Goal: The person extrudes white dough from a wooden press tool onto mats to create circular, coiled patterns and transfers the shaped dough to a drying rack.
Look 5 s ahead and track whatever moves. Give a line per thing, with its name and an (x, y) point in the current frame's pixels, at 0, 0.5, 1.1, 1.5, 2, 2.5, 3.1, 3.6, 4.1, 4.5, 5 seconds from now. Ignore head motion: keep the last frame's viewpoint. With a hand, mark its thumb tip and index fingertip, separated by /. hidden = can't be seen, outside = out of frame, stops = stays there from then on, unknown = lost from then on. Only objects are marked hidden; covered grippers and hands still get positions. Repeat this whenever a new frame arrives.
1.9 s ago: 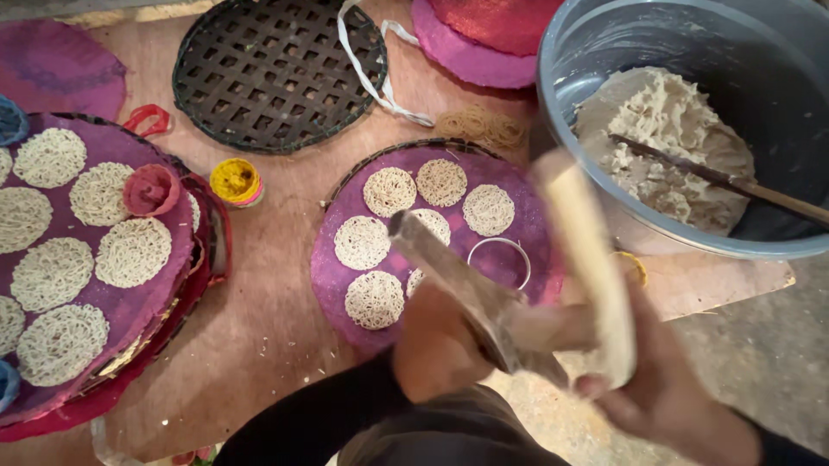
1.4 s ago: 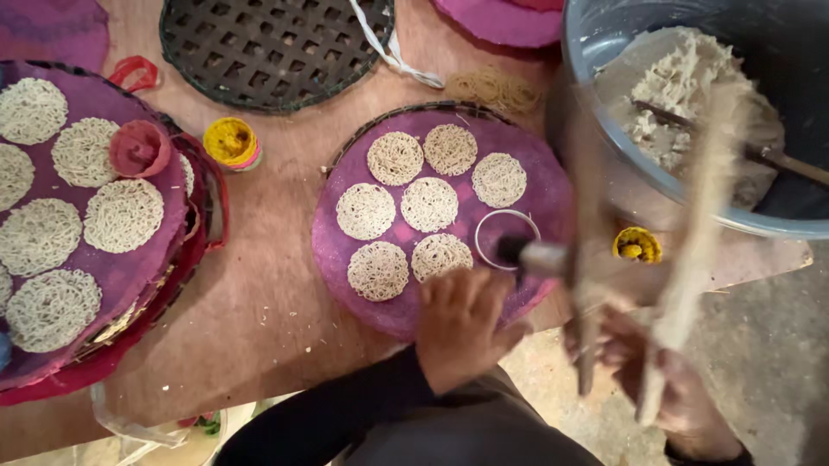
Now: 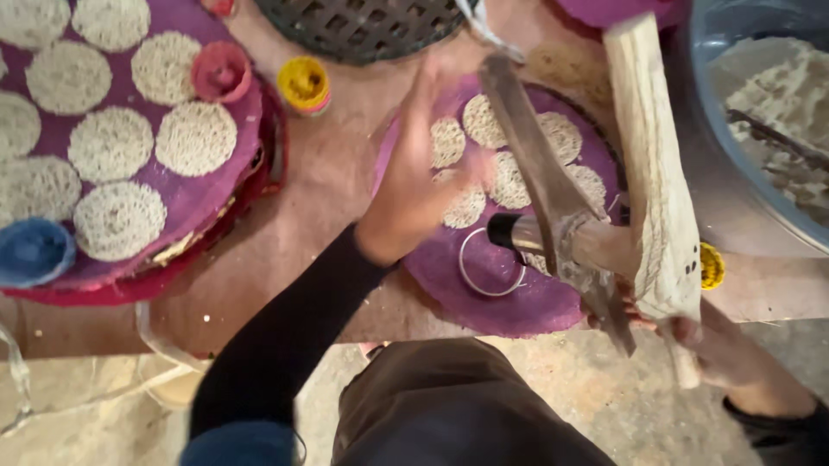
dark wooden press barrel with handles: (570, 233) (529, 245) (521, 252) (523, 241) (496, 244) (509, 226) (436, 220) (377, 212) (355, 215) (384, 202) (380, 238)
pale wooden press plunger with handles: (663, 227) (598, 226) (566, 238) (559, 231) (534, 233) (554, 219) (498, 202) (431, 179) (393, 172) (436, 154) (416, 203)
thin white ring mold: (492, 261) (492, 261) (492, 261) (492, 261) (492, 261) (492, 261) (492, 261) (483, 253) (424, 248) (427, 262) (427, 262)
left hand: (466, 146)/(441, 55) (390, 71)/(459, 88) (396, 114)/(413, 148) (405, 109)/(421, 145) (375, 117)/(394, 140) (377, 90)/(439, 85) (502, 246)/(494, 190) (458, 229)/(444, 180) (430, 226)/(409, 174) (455, 208)/(437, 160) (439, 242)/(426, 201)
right hand: (691, 328)/(616, 287) (660, 254)/(618, 273) (612, 260)/(592, 292) (602, 260)/(610, 281) (568, 260)/(583, 288) (591, 257)/(593, 279) (510, 295)/(516, 230) (481, 288)/(481, 217) (469, 247)/(442, 196) (620, 160)/(607, 142) (605, 154)/(602, 143)

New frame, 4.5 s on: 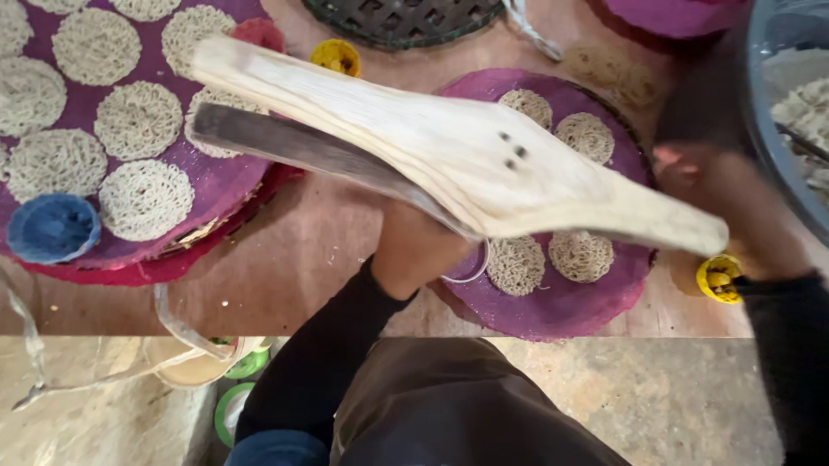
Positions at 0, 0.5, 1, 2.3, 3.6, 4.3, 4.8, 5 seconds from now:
dark wooden press barrel with handles: (427, 207) (415, 242) (411, 265) (493, 253) (441, 248) (477, 258) (506, 238) (417, 257)
pale wooden press plunger with handles: (486, 162) (454, 208) (457, 242) (544, 239) (481, 234) (527, 256) (567, 241) (504, 256)
round woven tray with purple mat: (538, 207) (528, 210) (527, 207) (523, 216) stops
left hand: (500, 219)/(486, 168) (475, 250)/(464, 208) (463, 281)/(454, 236) (303, 96)/(392, 124) (309, 149)/(330, 181) (417, 207)/(461, 191) (478, 272)/(465, 238) (531, 250)/(516, 207)
right hand: (664, 178)/(650, 158) (641, 169)/(638, 158) (629, 158)/(655, 148) (602, 269)/(579, 299) (520, 261)/(568, 296) (562, 283)/(575, 294) (597, 280)/(586, 270) (580, 292)/(583, 266)

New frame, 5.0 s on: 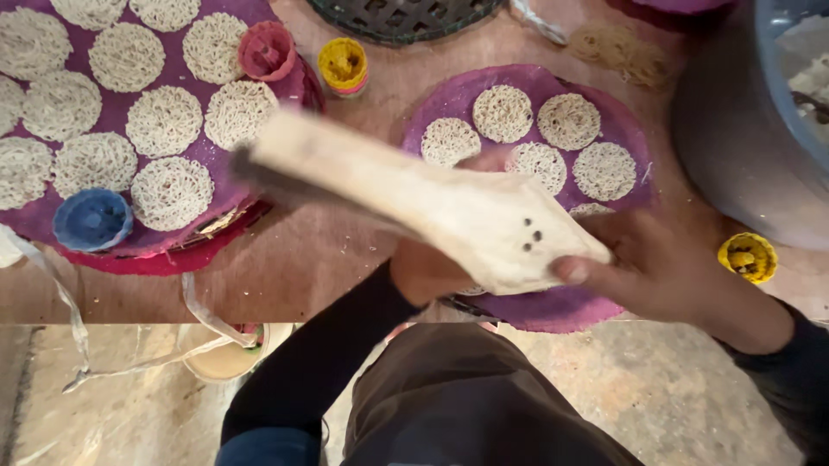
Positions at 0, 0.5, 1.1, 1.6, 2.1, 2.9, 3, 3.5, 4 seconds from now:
dark wooden press barrel with handles: (414, 236) (560, 238) (533, 232) (543, 303) (513, 328) (597, 289) (595, 291) (614, 280) (728, 167)
pale wooden press plunger with handles: (499, 230) (638, 208) (728, 286) (670, 179) (604, 187) (645, 149) (632, 149) (643, 137) (694, 53)
left hand: (519, 219)/(502, 178) (541, 246)/(538, 221) (536, 285)/(563, 240) (569, 321)/(580, 278) (573, 287)/(555, 266) (632, 250)/(635, 216) (623, 251)/(633, 216) (640, 238)/(646, 208) (740, 115)/(730, 83)
right hand: (577, 263)/(584, 240) (612, 126)/(644, 74) (739, 285)/(744, 293) (779, 135)/(768, 130) (748, 193)/(810, 124) outside outside outside outside

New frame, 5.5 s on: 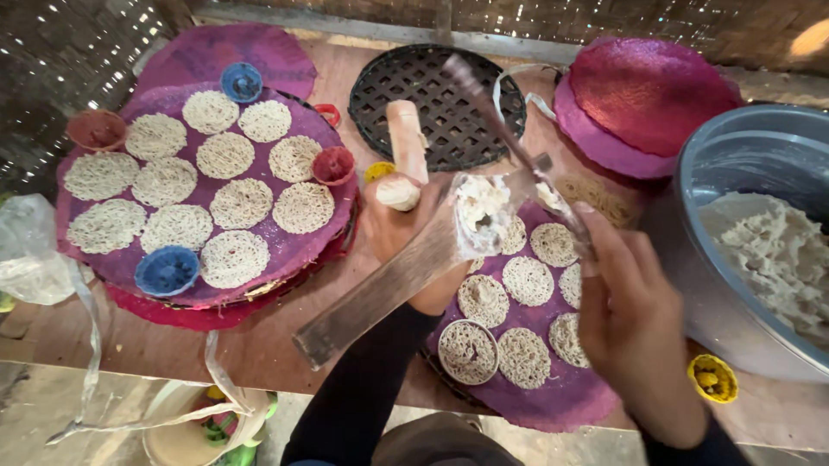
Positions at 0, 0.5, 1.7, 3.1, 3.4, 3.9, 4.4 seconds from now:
dark wooden press barrel with handles: (477, 217) (499, 240) (466, 256) (379, 331) (378, 329) (369, 319) (427, 274)
pale wooden press plunger with handles: (404, 181) (436, 193) (442, 205) (409, 250) (412, 249) (439, 248) (523, 359)
long thin wooden spatula: (531, 166) (586, 264) outside (706, 231) stops
left hand: (485, 208)/(454, 182) (483, 203)/(436, 186) (454, 232)/(442, 199) (357, 299)/(357, 246) (361, 295)/(359, 243) (371, 295)/(370, 234) (508, 286)/(480, 229)
right hand: (584, 264)/(579, 215) (638, 306)/(601, 267) (655, 396)/(647, 358) (493, 305)/(490, 285) (508, 291)/(502, 278) (604, 275)/(590, 255) (574, 320)/(506, 326)

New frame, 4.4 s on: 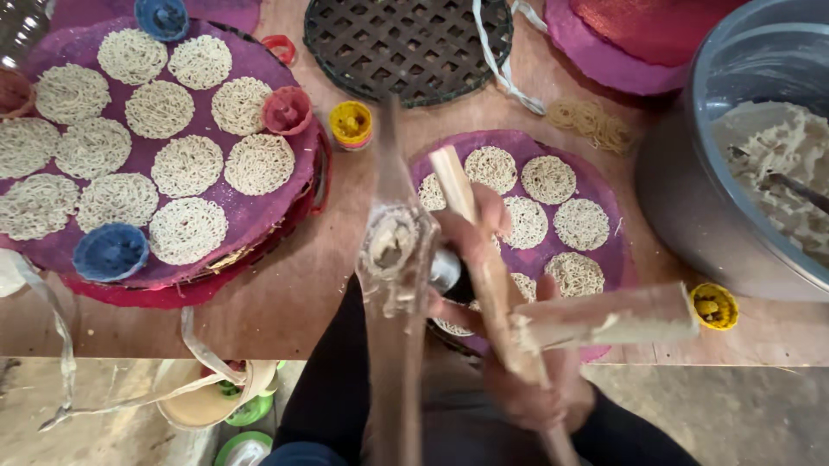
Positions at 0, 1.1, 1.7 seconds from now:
dark wooden press barrel with handles: (392, 243) (505, 285) (506, 285)
pale wooden press plunger with handles: (508, 324) (591, 266) (560, 269)
left hand: (487, 251)/(453, 186) (503, 336)/(515, 265) (378, 162)/(406, 181)
right hand: (562, 277)/(488, 290) (653, 347)/(598, 326) (629, 295)/(599, 323)

